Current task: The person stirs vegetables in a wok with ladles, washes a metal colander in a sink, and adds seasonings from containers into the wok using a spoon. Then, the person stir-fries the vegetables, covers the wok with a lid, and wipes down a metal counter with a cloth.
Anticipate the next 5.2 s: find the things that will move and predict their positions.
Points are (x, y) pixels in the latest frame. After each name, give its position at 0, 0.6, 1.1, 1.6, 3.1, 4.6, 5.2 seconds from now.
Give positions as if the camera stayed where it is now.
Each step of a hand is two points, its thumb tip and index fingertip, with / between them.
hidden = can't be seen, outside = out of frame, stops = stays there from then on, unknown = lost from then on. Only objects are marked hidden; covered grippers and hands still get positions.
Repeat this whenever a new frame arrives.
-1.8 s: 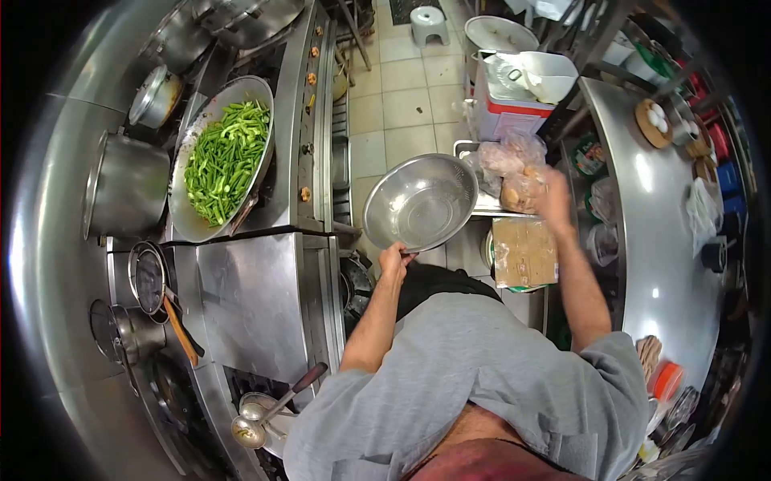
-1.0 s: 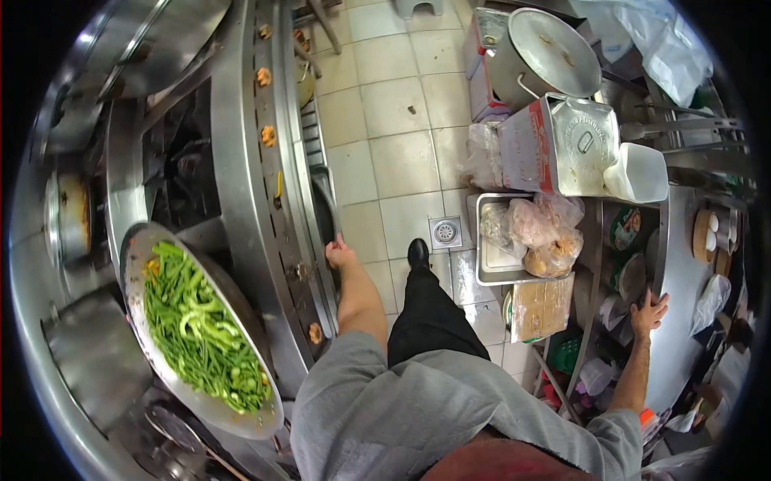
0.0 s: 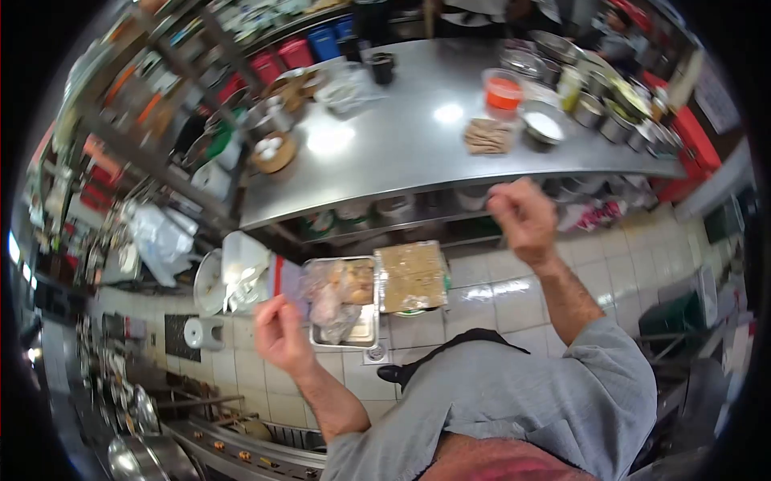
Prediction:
small metal seasoning spoon: hidden hidden hidden (711, 130) (671, 139) (588, 181) outside

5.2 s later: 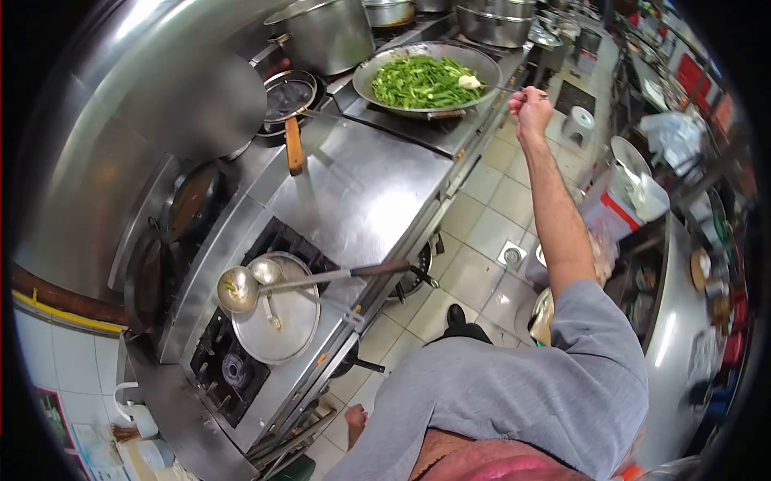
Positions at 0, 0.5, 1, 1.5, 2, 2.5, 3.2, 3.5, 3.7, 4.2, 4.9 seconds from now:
small metal seasoning spoon: (492, 87) (448, 48) (437, 57) (489, 68) (592, 404) hidden outside outside outside outside outside
left hand: (363, 405)/(366, 409) (384, 395)/(387, 401) (384, 389)/(385, 395) (368, 367)/(370, 369) (396, 366)/(395, 366) (443, 427)/(442, 427) outside outside outside outside (408, 416)/(408, 413)
right hand: (529, 87)/(523, 90) (472, 42)/(466, 45) (459, 43)/(456, 47) (507, 75)/(503, 75) (605, 463)/(600, 454) unknown

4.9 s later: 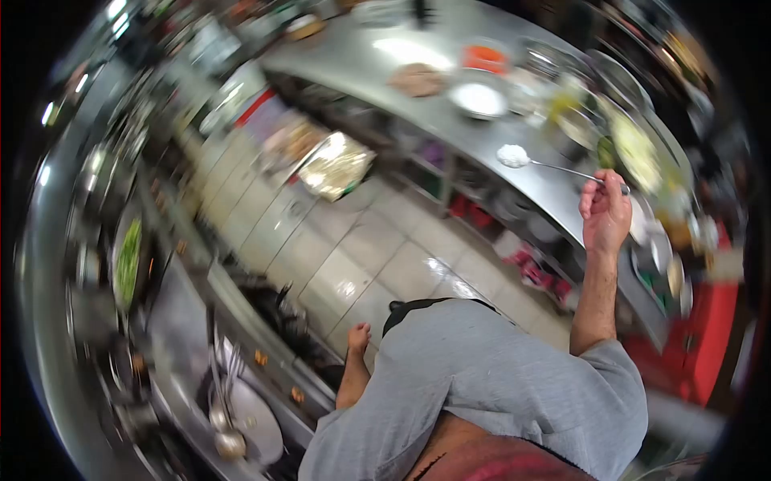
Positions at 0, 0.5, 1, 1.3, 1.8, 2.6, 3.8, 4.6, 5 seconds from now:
small metal seasoning spoon: (554, 167) (158, 215) (110, 243) (102, 237) (130, 247) (427, 99) hidden hidden hidden
left hand: (368, 324)/(369, 324) (331, 364)/(334, 365) (330, 340)/(328, 337) (303, 346)/(304, 347) (317, 353)/(320, 354) (307, 312)/(307, 314) (392, 332)/(390, 333) (264, 352)/(269, 354) (226, 369)/(234, 362)
right hand: (615, 175)/(600, 174) (161, 180)/(163, 187) (106, 223)/(108, 228) (96, 229)/(98, 230) (136, 235)/(134, 234) (508, 113)/(490, 111) (677, 207)/(690, 214) (214, 202)/(213, 204) (202, 318)/(191, 324)

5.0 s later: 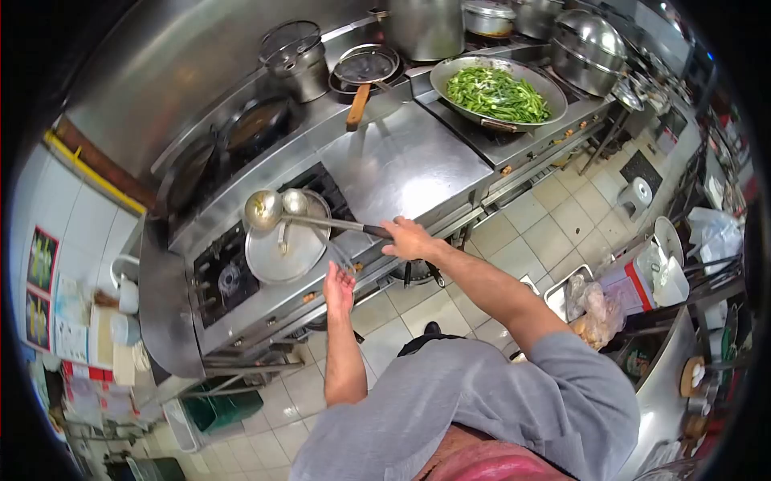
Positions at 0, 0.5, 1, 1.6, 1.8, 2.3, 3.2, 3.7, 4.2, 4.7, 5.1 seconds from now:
large ladle with dark wooden handle: (322, 221) (311, 224) (443, 95) (573, 95) (571, 68) (562, 44) (570, 48) (529, 45) (549, 53) (560, 44) (527, 48)
long all-metal serving spoon: (318, 236) (312, 236) (344, 147) (457, 80) (458, 73) (445, 64) (492, 52) (451, 97) (442, 63) (474, 44) (428, 57)
left hand: (328, 262)/(340, 263) (332, 261)/(334, 267) (383, 197)/(389, 204) (476, 63)/(466, 71) (467, 42)/(462, 48) (457, 30)/(462, 40) (509, 23)/(512, 36) (444, 43)/(444, 55) (461, 43)/(463, 51) (505, 21)/(508, 34) (454, 40)/(458, 49)
right hand: (387, 250)/(385, 226) (374, 251)/(363, 236) (558, 176)/(543, 146) (607, 122)/(596, 109) (622, 81)/(609, 76) (581, 28)/(582, 33) (608, 46)/(605, 48) outside (575, 25)/(575, 33) (596, 41)/(588, 41) (553, 26)/(553, 32)

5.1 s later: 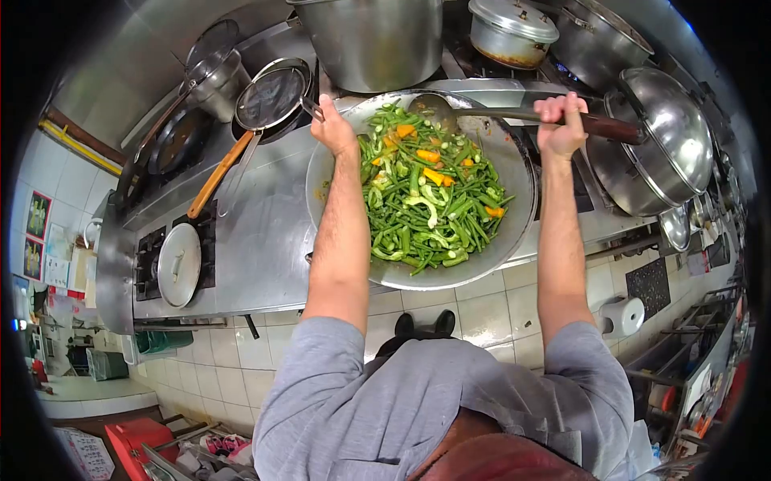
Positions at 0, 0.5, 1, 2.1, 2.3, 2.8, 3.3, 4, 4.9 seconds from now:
large ladle with dark wooden handle: (512, 114) (529, 179) (612, 296) (510, 118) (540, 116) (557, 148) (590, 316) (590, 284) (512, 142)
long all-metal serving spoon: (313, 109) (325, 100) (413, 277) (313, 197) (282, 146) (330, 123) (356, 201) (374, 277) (311, 126)
left hand: (326, 98)/(338, 111) (351, 80)/(349, 112) (454, 246)/(444, 276) (260, 138)/(284, 160) (291, 130)/(310, 147) (341, 115)/(353, 134) (352, 153)/(353, 190) (359, 262)/(362, 285) (323, 113)/(335, 126)
right hand: (573, 95)/(565, 110) (592, 221)/(592, 214) (665, 399)/(671, 368) (502, 25)/(521, 39) (591, 45)/(595, 59) (625, 126)/(617, 140) (632, 413)/(634, 363) (661, 369)/(647, 329) (592, 139)/(577, 152)

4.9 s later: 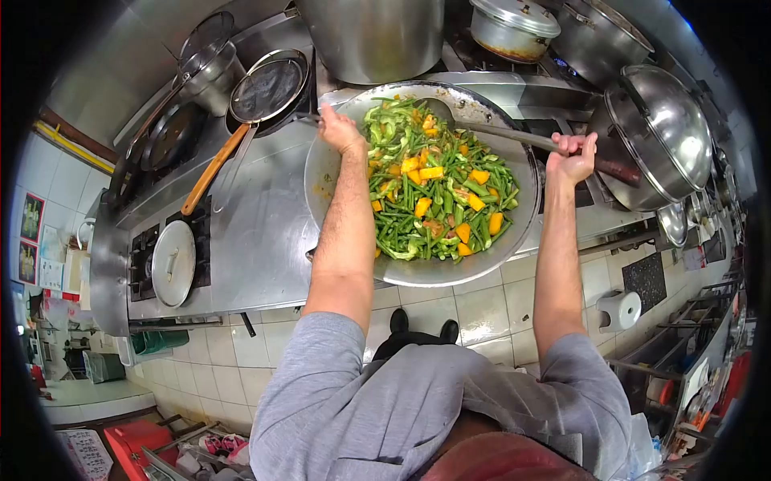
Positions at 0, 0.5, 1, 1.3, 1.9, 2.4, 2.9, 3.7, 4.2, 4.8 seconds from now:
large ladle with dark wooden handle: (518, 136) (595, 239) (515, 108) (537, 118) (573, 167) (600, 324) (597, 226) (507, 125) (565, 212) (513, 91)
long all-metal serving spoon: (311, 118) (353, 170) (332, 194) (283, 140) (429, 79) (402, 308) (346, 272) (302, 110) (320, 161) (318, 158)
left hand: (323, 104)/(335, 118) (342, 121)/(343, 161) (289, 114)/(297, 126) (295, 131)/(308, 134) (437, 77)/(432, 104) (436, 273)/(432, 279) (339, 238)/(340, 274) (318, 100)/(337, 110) (318, 108)/(328, 153) (263, 110)/(280, 134)
right hand: (598, 135)/(583, 148) (668, 364)/(658, 301) outside (588, 46)/(598, 58) (650, 168)/(636, 168) (642, 453)/(653, 424) (679, 281)/(665, 257) (587, 124)/(574, 129) (673, 325)/(662, 283) outside

